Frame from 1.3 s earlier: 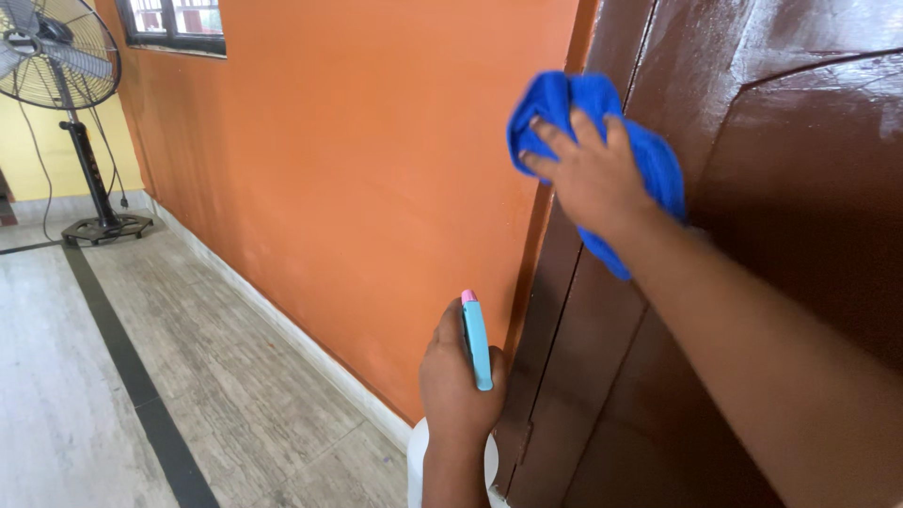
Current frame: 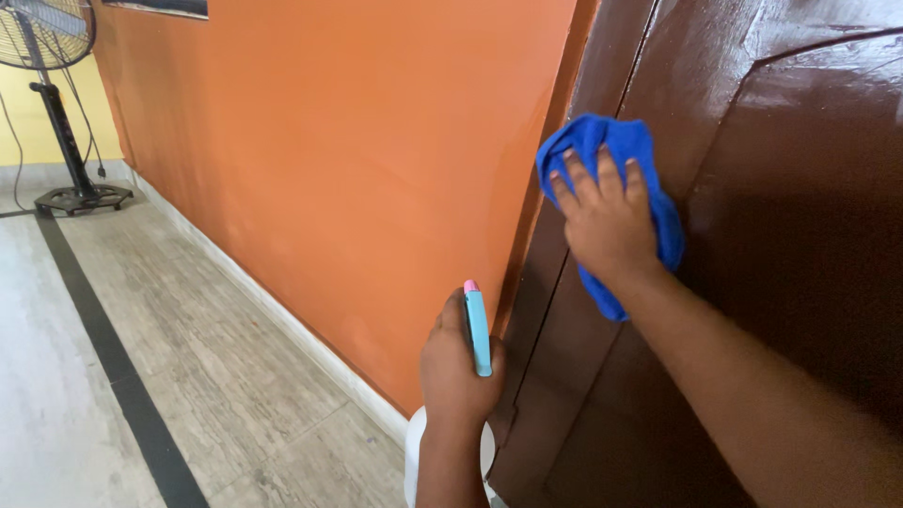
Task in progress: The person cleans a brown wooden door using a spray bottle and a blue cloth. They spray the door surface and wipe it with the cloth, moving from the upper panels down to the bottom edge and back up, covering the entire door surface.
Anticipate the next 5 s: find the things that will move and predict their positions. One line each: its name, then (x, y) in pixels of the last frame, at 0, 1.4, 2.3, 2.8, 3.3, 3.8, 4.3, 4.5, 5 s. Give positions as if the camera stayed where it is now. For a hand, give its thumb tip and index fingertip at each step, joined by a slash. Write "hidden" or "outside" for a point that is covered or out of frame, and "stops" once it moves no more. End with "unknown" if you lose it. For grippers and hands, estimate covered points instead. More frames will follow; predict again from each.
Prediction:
white spray bottle with blue head: (460, 412) (468, 411) (668, 472) (660, 473) (641, 461) (612, 445) (596, 435) (590, 431) (583, 433)
blue cloth: (610, 205) (591, 314) (758, 465) (771, 465) outside outside (755, 306) (702, 300) (676, 387)
left hand: (489, 339)/(459, 288) (494, 338)/(467, 284) (706, 448)/(740, 389) (703, 452)/(736, 400) (679, 440)/(698, 374) (642, 417)/(655, 361) (624, 408)/(630, 351) (620, 405)/(625, 349) (610, 398)/(617, 340)
right hand: (571, 209)/(557, 173) (562, 326)/(541, 305) (694, 491)/(672, 459) (719, 499)/(690, 463) (865, 366)/(887, 326) (830, 330)/(866, 288) (698, 292)/(704, 248) (659, 290)/(660, 246) (634, 377)/(621, 343)

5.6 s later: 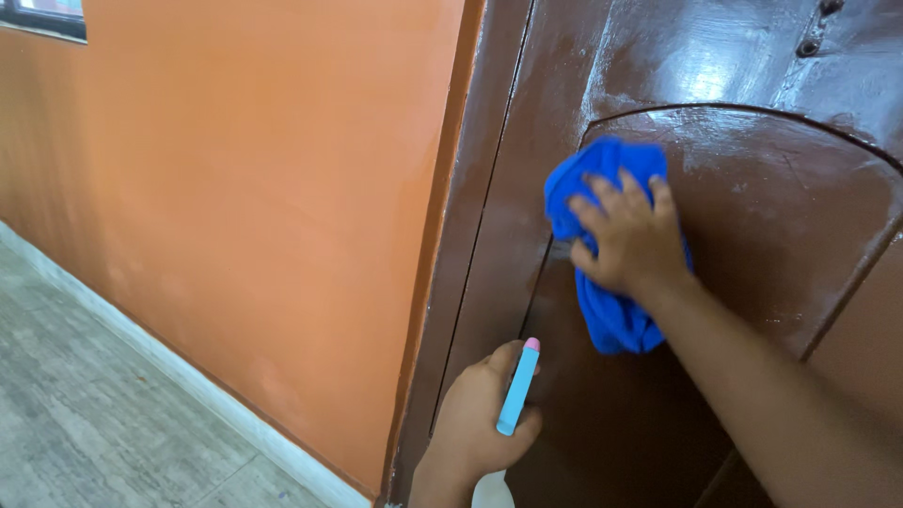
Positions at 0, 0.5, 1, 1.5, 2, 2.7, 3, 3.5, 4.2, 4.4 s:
white spray bottle with blue head: (501, 444) (500, 443) (497, 443) (499, 443) (504, 448) (500, 454) (499, 454) (499, 457) (508, 474) (523, 478)
blue cloth: (615, 240) (728, 207) (765, 287) (709, 381) (645, 337) (572, 374) (623, 372) (697, 424) (813, 493) outside
left hand: (526, 412)/(527, 351) (522, 413)/(527, 354) (521, 417)/(529, 357) (526, 412)/(529, 353) (527, 414)/(532, 361) (527, 416)/(528, 358) (525, 416)/(528, 360) (524, 417)/(529, 359) (536, 425)/(542, 370) (549, 433)/(556, 375)
right hand: (577, 245)/(573, 199) (673, 202)/(711, 146) (716, 267)/(791, 224) (665, 363)/(720, 324) (604, 326)/(623, 279) (542, 373)/(533, 332) (593, 361)/(609, 313) (661, 411)/(691, 370) (769, 483)/(772, 431) outside/(712, 505)

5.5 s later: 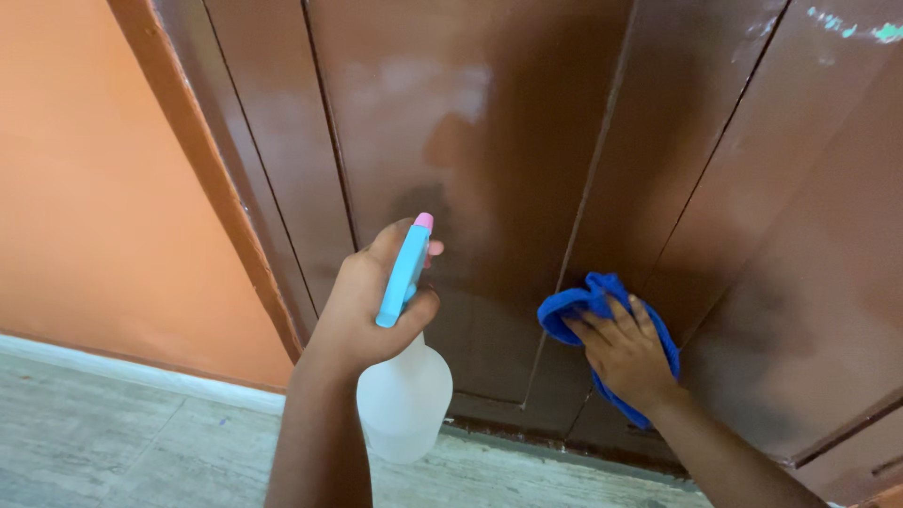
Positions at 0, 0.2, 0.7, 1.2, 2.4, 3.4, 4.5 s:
white spray bottle with blue head: (402, 346) (402, 345) (382, 342) (364, 353) (351, 355) (328, 350) (319, 360)
blue cloth: (612, 339) (603, 297) (616, 127) (562, 154) (506, 194) (451, 129) (484, 181)
left hand: (421, 294)/(425, 227) (417, 290)/(420, 220) (400, 288)/(401, 225) (383, 297)/(382, 226) (365, 306)/(361, 238) (339, 301)/(342, 242) (332, 298)/(330, 239)
right hand: (586, 344)/(570, 315) (585, 306)/(575, 268) (575, 140)/(587, 72) (516, 155)/(508, 104) (472, 193)/(447, 154) (401, 130)/(382, 79) (455, 186)/(415, 160)

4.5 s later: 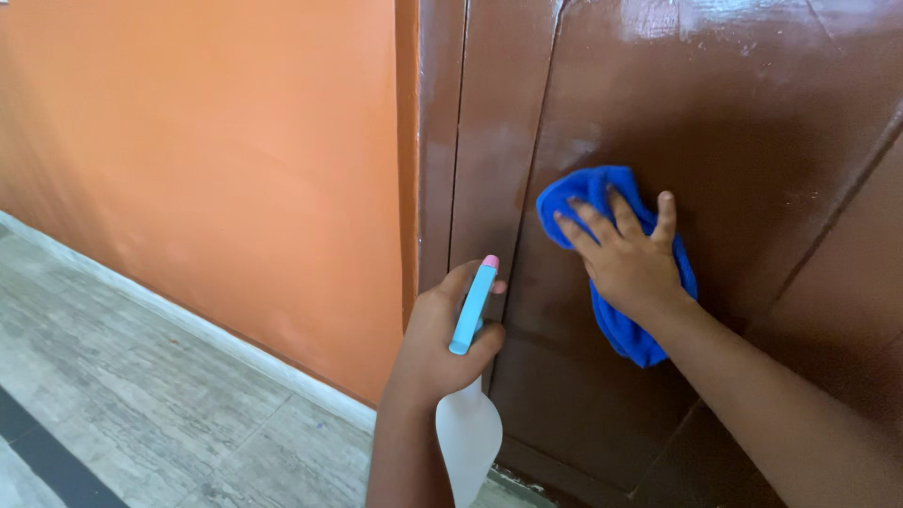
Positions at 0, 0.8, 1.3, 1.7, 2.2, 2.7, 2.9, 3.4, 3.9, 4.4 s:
blue cloth: (618, 254) (576, 336) (667, 186) (581, 273) (564, 342) (673, 392) (675, 386) (577, 346) (563, 360) (577, 327)
right hand: (588, 253)/(556, 224) (542, 334)/(517, 311) (620, 183)/(605, 146) (546, 270)/(524, 241) (536, 345)/(512, 316) (638, 376)/(659, 344) (638, 371)/(656, 337) (548, 342)/(529, 306) (533, 366)/(510, 336) (551, 322)/(541, 283)

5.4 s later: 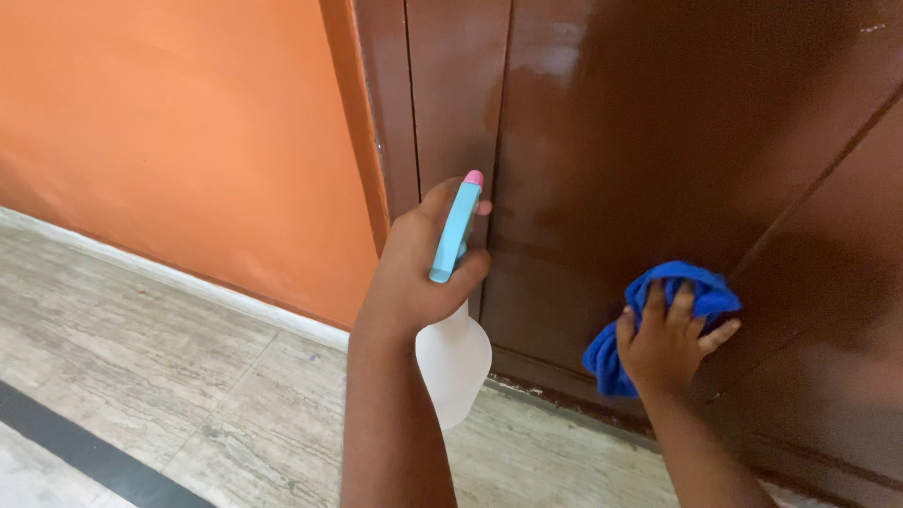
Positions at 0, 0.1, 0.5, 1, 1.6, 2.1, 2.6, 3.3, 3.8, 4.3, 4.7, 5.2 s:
white spray bottle with blue head: (450, 308) (450, 308) (447, 306) (438, 302) (428, 312) (431, 310) (433, 311) (448, 300) (458, 308) (457, 306) (451, 305) (450, 309)
blue cloth: (657, 322) (649, 333) (602, 324) (546, 302) (551, 304) (548, 324) (553, 364) (657, 443) (690, 358) (626, 355) (647, 373) (615, 295)
left hand: (473, 254)/(478, 191) (472, 254)/(478, 194) (470, 250)/(477, 186) (461, 245)/(465, 182) (452, 250)/(451, 185) (460, 255)/(457, 180) (465, 252)/(466, 193) (473, 248)/(483, 189) (482, 253)/(491, 177) (478, 253)/(489, 181) stops
right hand: (624, 313)/(652, 280) (616, 325)/(640, 294) (574, 324)/(557, 291) (520, 317)/(499, 291) (531, 304)/(503, 275) (523, 333)/(503, 307) (515, 371)/(500, 352) (628, 429)/(613, 393) (650, 367)/(664, 324) (601, 367)/(572, 337) (623, 384)/(585, 359) (585, 299)/(567, 271)

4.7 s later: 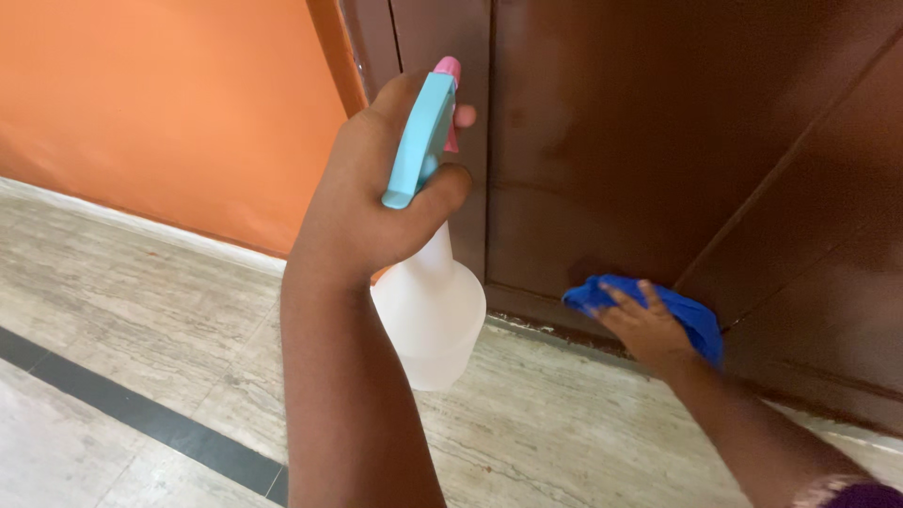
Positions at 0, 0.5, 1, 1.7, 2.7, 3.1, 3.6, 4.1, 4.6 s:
white spray bottle with blue head: (426, 240) (425, 244) (430, 253) (391, 291) (366, 271) (353, 270) (356, 276) (353, 269) (352, 265)
blue cloth: (649, 313) (615, 233) (550, 290) (625, 337) (460, 57) (446, 175) (475, 213) (456, 161) (478, 262)
left hand: (447, 177)/(457, 91) (447, 185)/(457, 93) (458, 190)/(461, 111) (421, 237)/(421, 204) (374, 202)/(363, 147) (368, 205)/(358, 137) (368, 210)/(350, 143) (363, 212)/(337, 149) (361, 205)/(337, 143)
right hand: (624, 325)/(585, 302) (584, 240)/(564, 211) (530, 305)/(508, 283) (591, 366)/(581, 326) (414, 97)/outside (421, 190)/(397, 157) (444, 241)/(420, 223) (431, 175)/(406, 148) (437, 281)/(423, 257)

